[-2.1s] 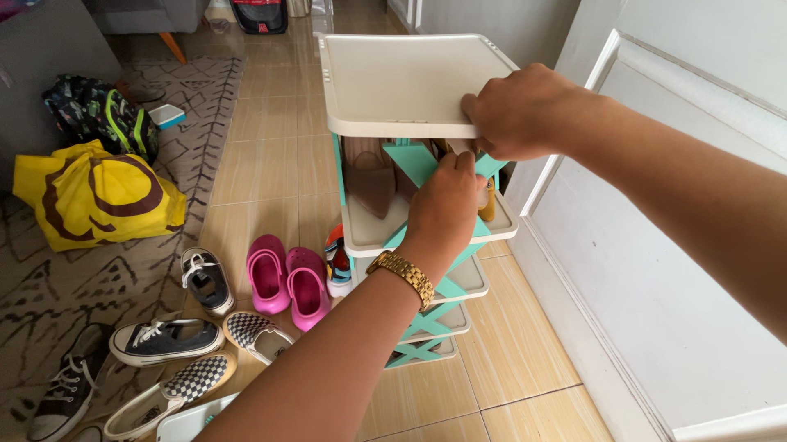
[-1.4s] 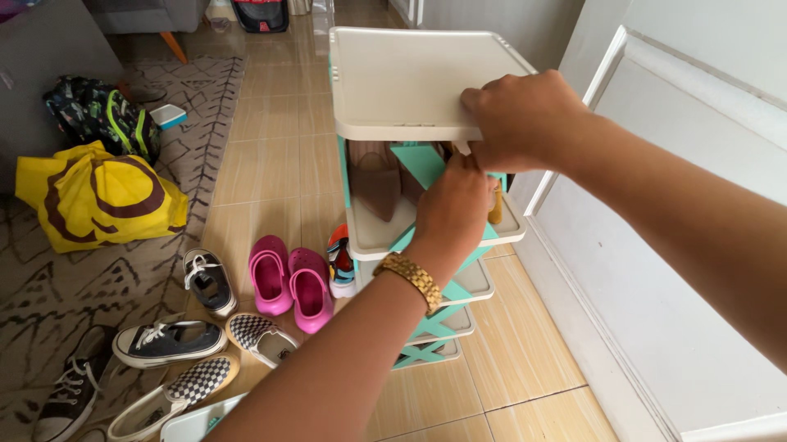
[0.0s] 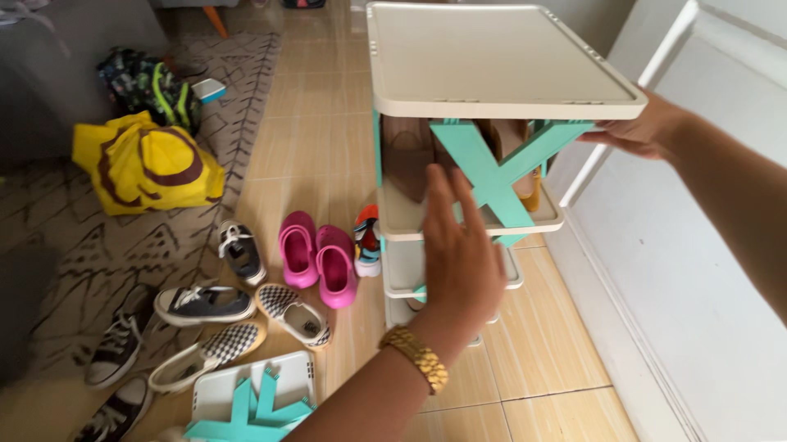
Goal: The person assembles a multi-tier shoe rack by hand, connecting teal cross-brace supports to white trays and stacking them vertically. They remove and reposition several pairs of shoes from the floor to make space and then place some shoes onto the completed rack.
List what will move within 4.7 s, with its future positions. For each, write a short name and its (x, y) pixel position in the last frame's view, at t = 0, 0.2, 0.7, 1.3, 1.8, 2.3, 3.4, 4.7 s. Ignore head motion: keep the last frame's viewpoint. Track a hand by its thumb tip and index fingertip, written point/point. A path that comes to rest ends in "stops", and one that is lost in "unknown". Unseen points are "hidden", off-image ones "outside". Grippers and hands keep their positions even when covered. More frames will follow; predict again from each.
white and teal shoe rack: (453, 227) (450, 228) (455, 221) (494, 222) (498, 225) (499, 225) (489, 221) (471, 245)
white plastic tray: (489, 59) (486, 59) (496, 53) (541, 44) (537, 46) (544, 50) (504, 45) (547, 64)
teal cross brace: (494, 178) (495, 178) (449, 149) (421, 194) (424, 139) (427, 81) (425, 111) (425, 111)
teal cross brace: hidden hidden (550, 164) (584, 141) (578, 144) (583, 144) (584, 151) (593, 162)
mustard yellow buckled mule: hidden hidden (500, 161) (495, 156) (479, 160) (487, 164) (465, 154) (465, 154)
mustard yellow buckled mule: (526, 184) (525, 189) (518, 189) (492, 182) (487, 188) (490, 191) (472, 189) (472, 189)
left hand: (501, 234)/(461, 169) (517, 251)/(476, 176) (463, 216)/(427, 139) (458, 97)/(467, 35) (487, 111)/(496, 102) (494, 114)/(520, 87) (552, 117)/(535, 116) (428, 151)/(424, 161)
right hand: (571, 106)/(560, 95) (550, 110)/(542, 103) (574, 116)/(585, 83) (525, 134)/(566, 108) (530, 148)/(563, 108) (532, 153)/(567, 117) (585, 98)/(531, 48) (533, 60)/(504, 65)

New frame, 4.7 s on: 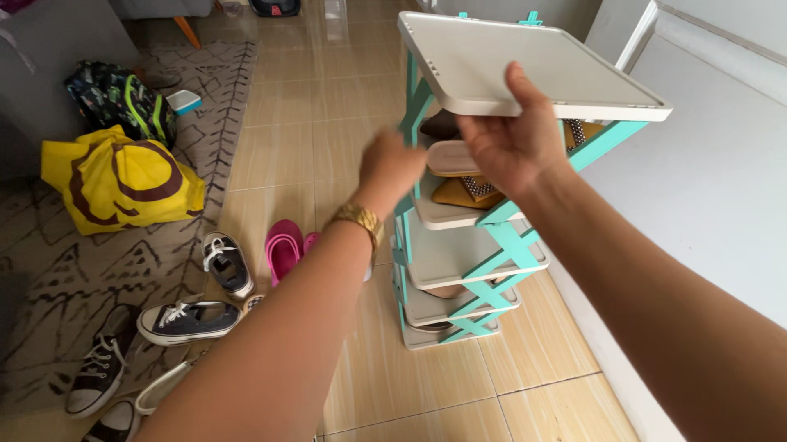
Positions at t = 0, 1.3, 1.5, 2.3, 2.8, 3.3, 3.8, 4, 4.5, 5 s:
white and teal shoe rack: (467, 239) (467, 239) (467, 239) (461, 241) (490, 231) (492, 236) stops
white plastic tray: (523, 68) (514, 41) (524, 47) (502, 63) (547, 54) (550, 54) (401, 112) stops
teal cross brace: (416, 110) (402, 114) (412, 95) (416, 136) (534, 157) (536, 161) (535, 164) (506, 136) (505, 135) (516, 142)
teal cross brace: (572, 157) (596, 119) (581, 140) (577, 139) (591, 156) (599, 158) (482, 51) stops
mustard yellow buckled mule: (461, 157) (461, 157) (461, 157) (496, 161) (525, 145) (555, 129) (568, 117) stops
mustard yellow buckled mule: (470, 190) (470, 190) (470, 190) (510, 190) (574, 166) (575, 167) (572, 183) stops
left hand: (415, 155)/(411, 164) (426, 120)/(414, 87) (423, 124)/(412, 88) (438, 158)/(398, 118) (508, 174)/(498, 151) (475, 214)/(462, 207) (513, 247)/(523, 207) (509, 255)/(523, 214) (460, 202)/(449, 181) (470, 202)/(467, 180)
right hand: (511, 64)/(484, 70) (448, 70)/(438, 68) (476, 76)/(463, 74) (453, 248)/(447, 219) (559, 221)/(553, 200) (521, 194)/(518, 201) (547, 208)/(557, 207) (536, 182)/(548, 181) (541, 166)/(549, 168) (513, 157)/(507, 155)

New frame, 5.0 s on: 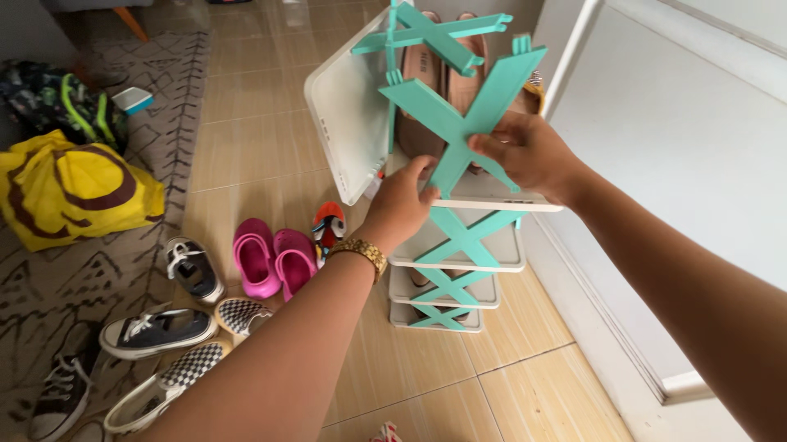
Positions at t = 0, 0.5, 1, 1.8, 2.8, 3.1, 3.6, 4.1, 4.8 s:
teal cross brace: (465, 133) (530, 62) (422, 105) (104, 152) (165, 131) (158, 149) (167, 137) (296, 266) (362, 370)
left hand: (434, 191)/(430, 168) (416, 201)/(415, 173) (382, 152)/(394, 147) (123, 88)/(120, 102) (239, 168)/(235, 164) (201, 157)/(213, 148) (217, 186)/(225, 178) (277, 298)/(274, 293) (314, 413)/(317, 402)
right hand: (472, 143)/(468, 141) (535, 56)/(526, 67) (436, 90)/(424, 106) (169, 172)/(170, 181) (261, 214)/(263, 223) (300, 163)/(288, 158) (303, 131)/(304, 126) (344, 287)/(344, 280) (392, 381)/(395, 377)

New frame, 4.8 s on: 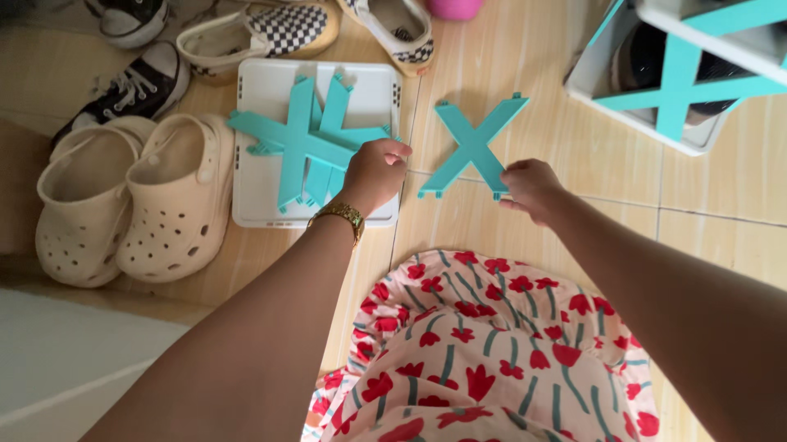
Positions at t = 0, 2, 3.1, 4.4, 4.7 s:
teal cross brace: (473, 145) (508, 178) stops
teal cross brace: hidden hidden outside outside (597, 99)

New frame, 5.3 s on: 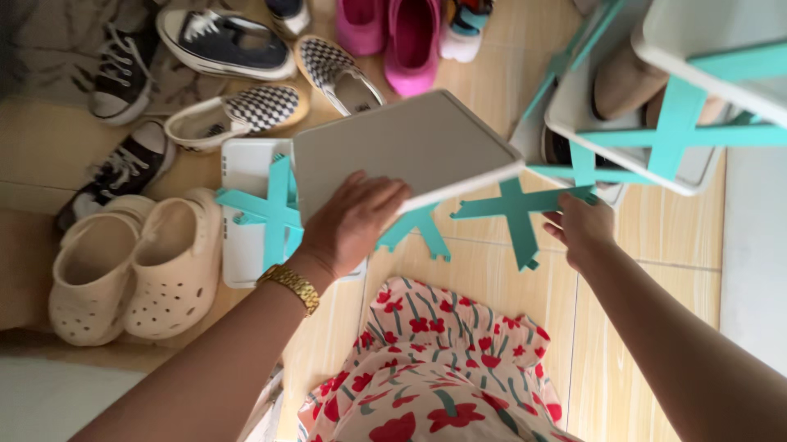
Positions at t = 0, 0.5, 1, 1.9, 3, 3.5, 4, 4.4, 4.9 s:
white plastic tray: (393, 153) (401, 142) (392, 163) (472, 227) (445, 218) stops
teal cross brace: (418, 223) (418, 223) (424, 222) (606, 307) (442, 213) stops
teal cross brace: (514, 205) (454, 210) (435, 196) (604, 284) (441, 210) stops
left hand: (378, 210)/(401, 189) (377, 190)/(397, 162) (367, 206)/(383, 182) (445, 265)/(470, 255) (455, 134)/(445, 135) outside outside outside outside
right hand: (563, 198)/(560, 197) (498, 221)/(503, 207) (444, 226)/(464, 196) (588, 311)/(596, 301) (563, 207)/(552, 180) outside outside outside outside

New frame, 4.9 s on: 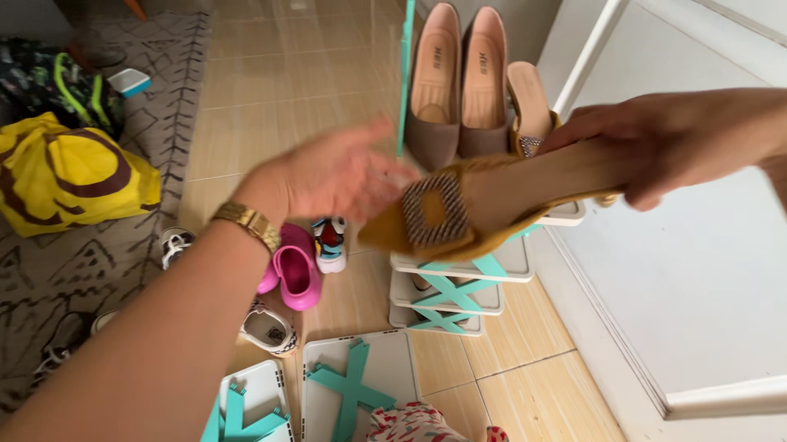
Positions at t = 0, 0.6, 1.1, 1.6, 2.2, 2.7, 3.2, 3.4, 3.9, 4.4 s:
mustard yellow buckled mule: (498, 203) (366, 207) (294, 182) (265, 187) (200, 250) (168, 281) (320, 331) (430, 380) (548, 350) (535, 332)
mustard yellow buckled mule: (531, 117) (531, 117) (529, 141) (567, 101) (285, 306) (242, 292) (362, 367) (479, 404) (596, 374) (573, 327)
left hand: (379, 116)/(410, 181) (299, 222)/(323, 231) (238, 207)/(269, 212) (246, 221)/(264, 219) (197, 265)/(208, 261) (147, 273)/(171, 276) (319, 305)/(327, 324) (408, 337)/(381, 350) (476, 352)/(472, 347) (443, 337)/(432, 343)
right hand: (638, 202)/(550, 151) (527, 157)/(550, 106) (518, 183)/(530, 146) (554, 139)/(578, 118) (295, 294)/(324, 246) (239, 295)/(255, 230) (352, 353)/(351, 327) (451, 392)/(450, 367) (569, 391)/(563, 366) (546, 351)/(549, 341)

